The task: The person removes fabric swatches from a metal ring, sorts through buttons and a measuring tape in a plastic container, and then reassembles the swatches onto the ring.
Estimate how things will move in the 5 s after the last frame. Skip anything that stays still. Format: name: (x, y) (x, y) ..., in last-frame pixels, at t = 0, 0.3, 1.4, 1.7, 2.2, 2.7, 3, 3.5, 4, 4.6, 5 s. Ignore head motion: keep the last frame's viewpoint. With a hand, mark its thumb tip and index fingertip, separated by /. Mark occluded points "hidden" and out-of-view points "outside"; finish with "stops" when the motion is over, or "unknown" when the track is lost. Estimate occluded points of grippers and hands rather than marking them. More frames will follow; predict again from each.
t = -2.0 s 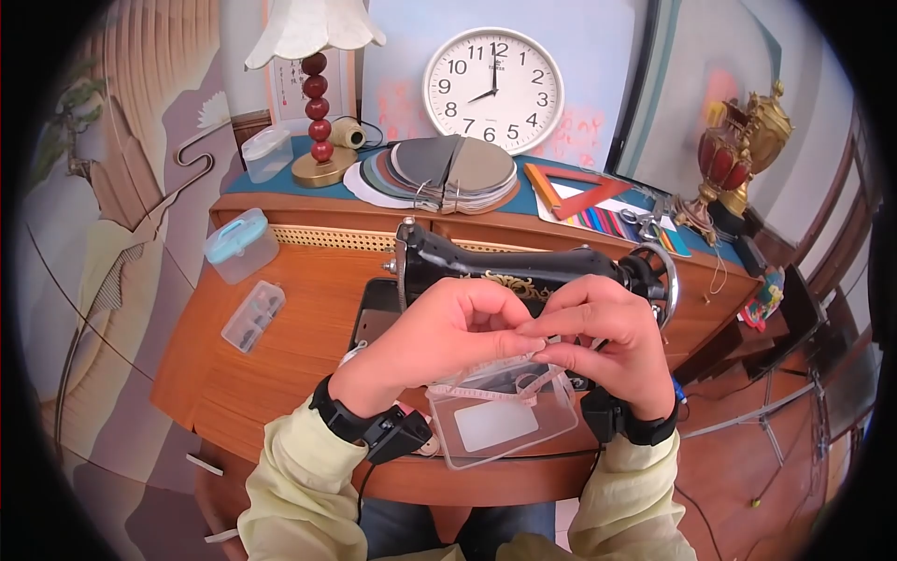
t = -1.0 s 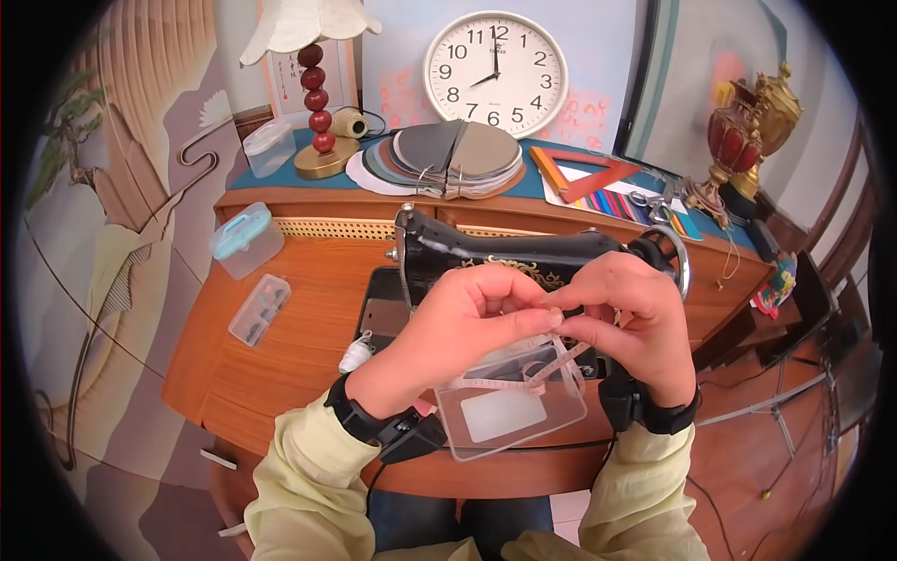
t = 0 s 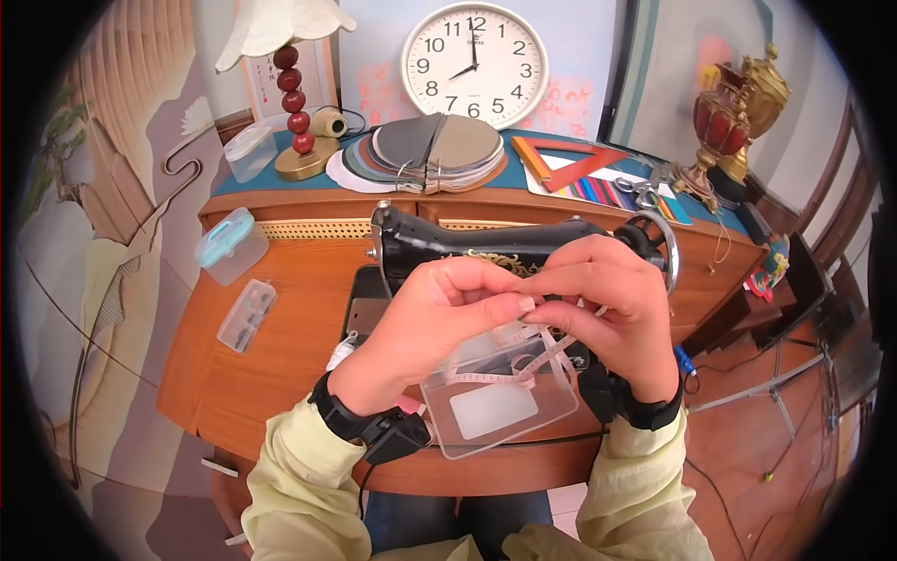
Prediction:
pink and white measuring tape: (547, 353) (553, 353) (542, 353) (539, 351) (516, 370) (488, 375) (491, 372) (500, 364) (495, 365) (495, 372) (497, 374)
left hand: (522, 302)/(533, 289) (516, 302)/(521, 291) (521, 298)/(525, 293) (525, 295)/(533, 290) (500, 337)/(499, 331) (489, 362)/(490, 364) (493, 353)/(496, 366) (495, 365)/(495, 365) (489, 366)/(489, 363) (488, 373)/(496, 367) (485, 376)/(493, 366)
right hand: (534, 315)/(532, 285) (532, 309)/(535, 284) (531, 312)/(528, 281) (533, 304)/(535, 282) (509, 349)/(514, 314) (506, 368)/(507, 356) (503, 372)/(505, 361) (500, 374)/(504, 361) (496, 375)/(499, 357) (498, 379)/(498, 362) (497, 383)/(497, 367)

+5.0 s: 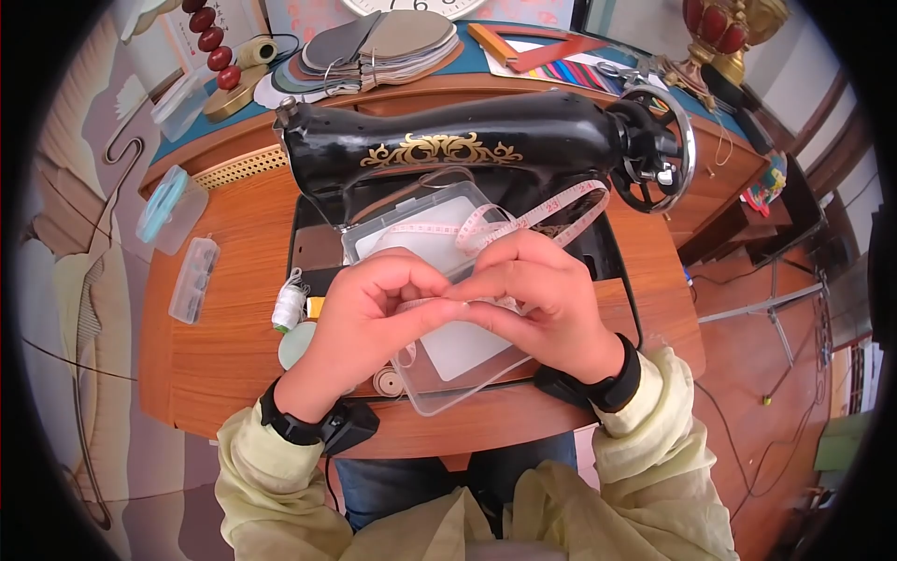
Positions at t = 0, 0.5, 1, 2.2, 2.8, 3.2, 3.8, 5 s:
left hand: (448, 308)/(458, 291) (447, 312)/(456, 300) (451, 314)/(460, 304) (455, 316)/(465, 302) (452, 314)/(459, 305) (450, 313)/(460, 296) (453, 312)/(456, 303) (445, 311)/(447, 305)

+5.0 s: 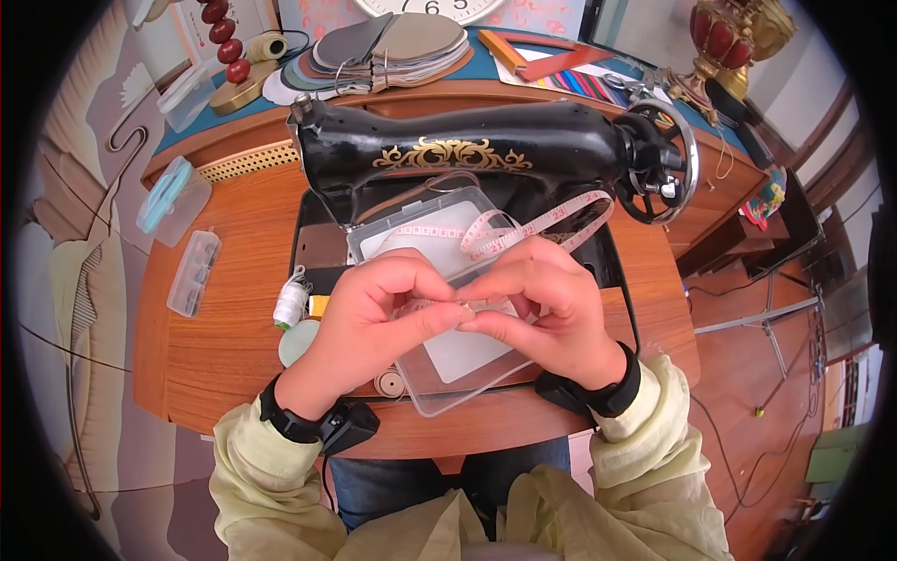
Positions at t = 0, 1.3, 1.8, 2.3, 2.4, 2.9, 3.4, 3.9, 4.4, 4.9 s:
pink and white measuring tape: (467, 306) (471, 312) (474, 314) (468, 311) (468, 311) (472, 310) (475, 309) (476, 311) (476, 310) (482, 315)
left hand: (454, 313)/(455, 307) (454, 316)/(462, 306) (454, 318)/(465, 305) (455, 318)/(466, 305) (458, 316)/(470, 304) (457, 315)/(471, 300) (458, 309)/(466, 301) (459, 312)/(467, 306) (461, 313)/(471, 305) (452, 322)/(430, 325)

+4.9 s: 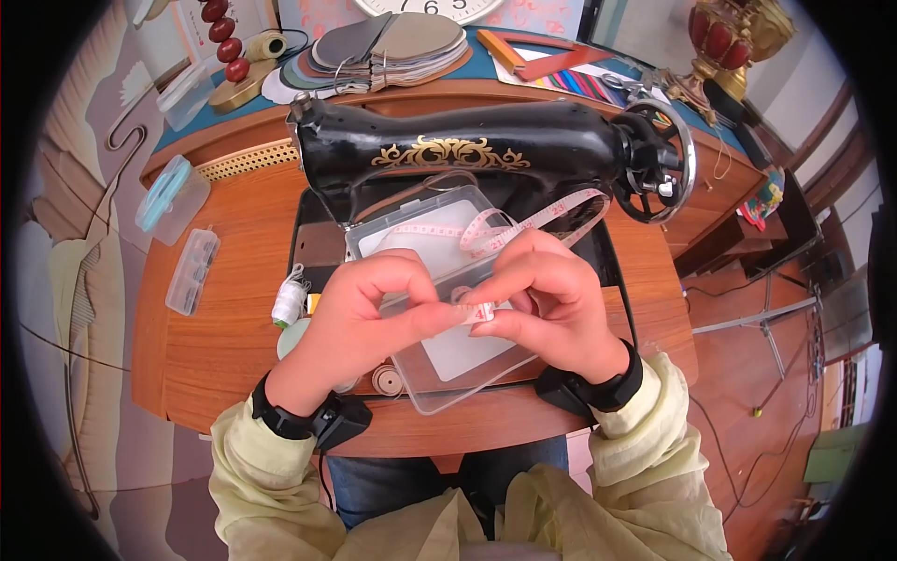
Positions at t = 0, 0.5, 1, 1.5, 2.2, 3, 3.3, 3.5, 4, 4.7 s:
pink and white measuring tape: (479, 313) (481, 344) (464, 339) (498, 253) (518, 419) (505, 262) (490, 279) (484, 286) (480, 289) (480, 294)
left hand: (449, 320)/(427, 323) (408, 425)/(421, 395) (323, 318)/(332, 282) (344, 306)/(338, 293) (584, 212)/(579, 204) (495, 251)/(510, 263) (475, 283)/(492, 277) (469, 289)/(484, 283) stops
right hand: (478, 334)/(474, 300) (531, 344)/(524, 305) (575, 365)/(558, 326) (537, 405)/(522, 380) (545, 438)/(518, 423) (505, 278)/(500, 243) (487, 297)/(481, 264) (479, 307)/(475, 274) stops

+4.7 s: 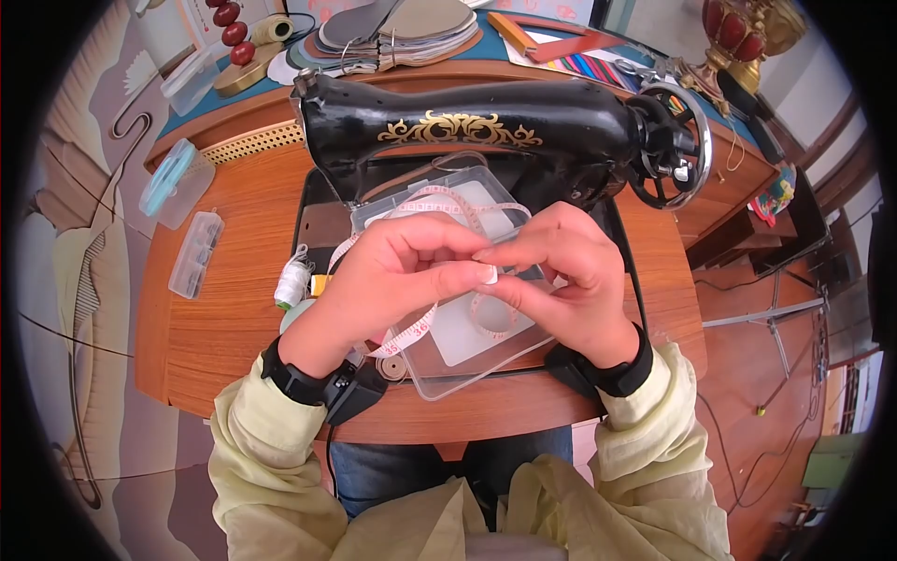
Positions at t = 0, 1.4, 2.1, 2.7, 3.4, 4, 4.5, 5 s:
right hand: (492, 285)/(488, 259) (490, 304)/(491, 268) (555, 241)/(531, 174) (547, 237)/(525, 177) (484, 307)/(485, 251) (486, 296)/(484, 257) (491, 287)/(491, 251) (491, 289)/(490, 252)

